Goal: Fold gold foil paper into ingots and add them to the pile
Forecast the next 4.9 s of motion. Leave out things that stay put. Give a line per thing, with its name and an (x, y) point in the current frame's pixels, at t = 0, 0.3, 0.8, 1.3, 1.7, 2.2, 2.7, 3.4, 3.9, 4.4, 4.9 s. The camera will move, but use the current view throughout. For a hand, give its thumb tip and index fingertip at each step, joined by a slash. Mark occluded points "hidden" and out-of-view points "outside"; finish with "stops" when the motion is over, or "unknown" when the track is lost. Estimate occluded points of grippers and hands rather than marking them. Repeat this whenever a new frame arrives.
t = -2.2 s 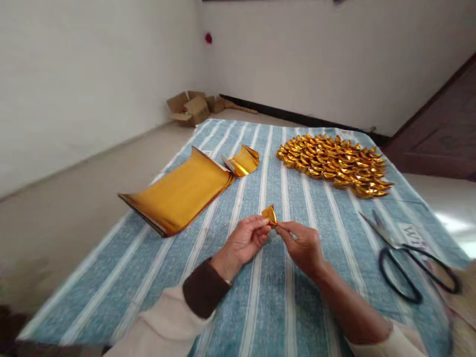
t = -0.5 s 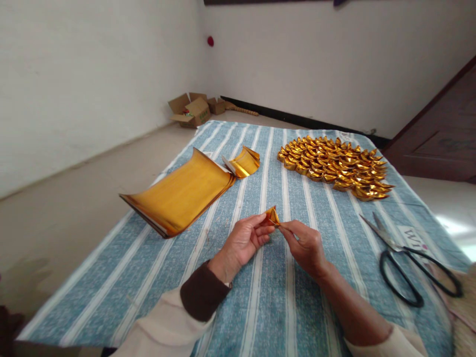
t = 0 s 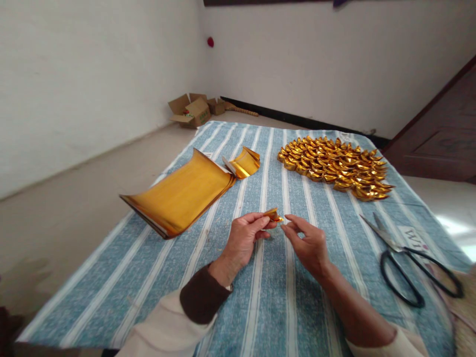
left hand: (270, 219)/(272, 216) (279, 230)/(280, 218) (276, 226)/(277, 223) (277, 226)/(271, 221) (268, 221)/(265, 218) (270, 224)/(269, 218) (272, 225)/(270, 219) (273, 225)/(271, 219) (273, 225)/(272, 219) (262, 213)/(267, 212) (262, 213)/(265, 215)
right hand: (284, 226)/(282, 218) (283, 226)/(280, 219) (283, 224)/(280, 218) (284, 225)/(278, 223) (279, 230)/(273, 226) (281, 231)/(275, 226) (280, 233)/(275, 234) (284, 231)/(275, 233) (284, 231)/(275, 232) (284, 232)/(273, 228) (285, 236)/(273, 234)

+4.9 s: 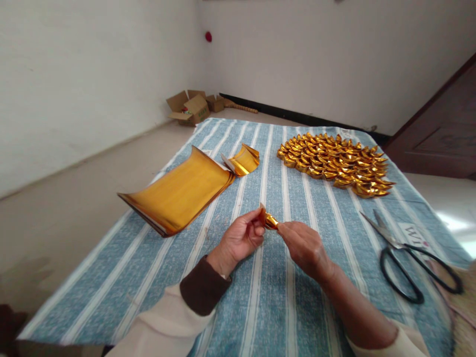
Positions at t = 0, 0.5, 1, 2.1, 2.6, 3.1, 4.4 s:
left hand: (261, 211)/(264, 212) (265, 226)/(265, 221) (272, 235)/(268, 224) (280, 232)/(278, 226) (279, 227)/(278, 228) (279, 225)/(278, 226) (281, 228)/(280, 230)
right hand: (284, 233)/(273, 232) (287, 236)/(274, 233) (289, 229)/(277, 226) (279, 227)/(274, 231) (280, 226)/(276, 231) (279, 222)/(279, 231) (280, 226)/(275, 230)

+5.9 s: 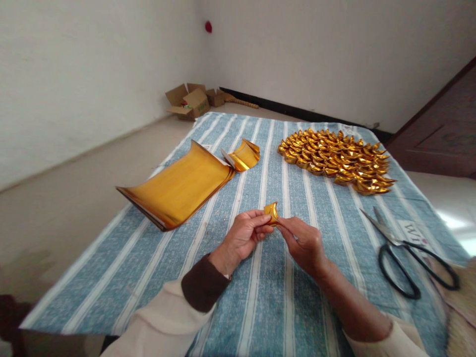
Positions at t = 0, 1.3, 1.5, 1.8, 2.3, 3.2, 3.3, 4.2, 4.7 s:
right hand: (280, 227)/(272, 228) (280, 220)/(278, 216) (281, 219)/(275, 220) (282, 220)/(275, 222) (284, 221)/(278, 226) (286, 218)/(281, 228) (285, 219)/(278, 223) (280, 227)/(272, 219) (280, 227)/(271, 221)

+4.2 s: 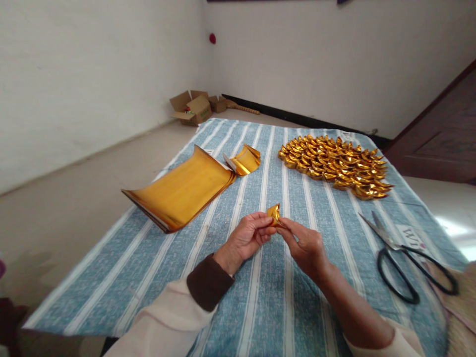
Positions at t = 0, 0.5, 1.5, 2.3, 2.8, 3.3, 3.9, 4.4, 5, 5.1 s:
small folded gold foil ingot: (274, 214) (274, 214) (277, 224) stops
left hand: (272, 219)/(270, 218) (274, 220)/(271, 218) (276, 226)/(278, 223) stops
right hand: (280, 230)/(272, 222) (280, 229)/(271, 224) (288, 231)/(278, 233) stops

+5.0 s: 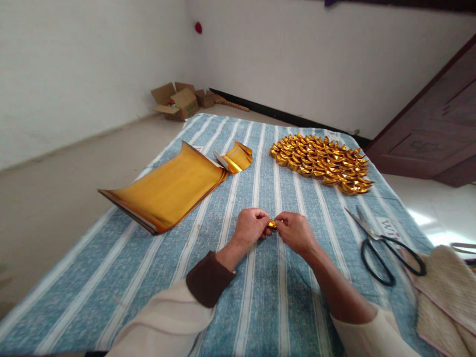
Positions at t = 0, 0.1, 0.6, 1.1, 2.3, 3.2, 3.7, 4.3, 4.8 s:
right hand: (277, 222)/(273, 229) (277, 222)/(274, 229) (278, 221)/(274, 228) (275, 223)/(273, 227) (279, 221)/(276, 232) (280, 234)/(276, 231) (279, 230)/(276, 232) stops

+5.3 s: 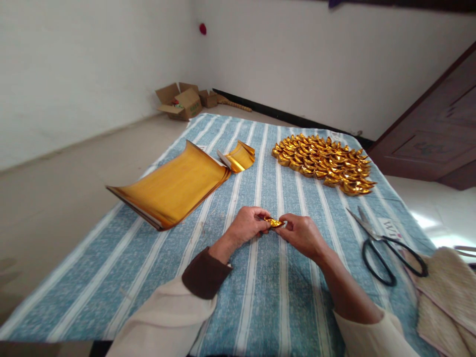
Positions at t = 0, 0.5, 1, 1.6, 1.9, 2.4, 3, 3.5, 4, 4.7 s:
small folded gold foil ingot: (274, 223) (273, 220) (274, 209) (271, 209) stops
left hand: (272, 226)/(273, 221) (271, 224)/(271, 215) (277, 224)/(275, 219) stops
right hand: (278, 228)/(277, 226) (277, 226)/(277, 227) (278, 217)/(280, 213) (279, 215)/(281, 212) (279, 217)/(280, 214) (279, 215)/(279, 216) (277, 216)/(277, 215) stops

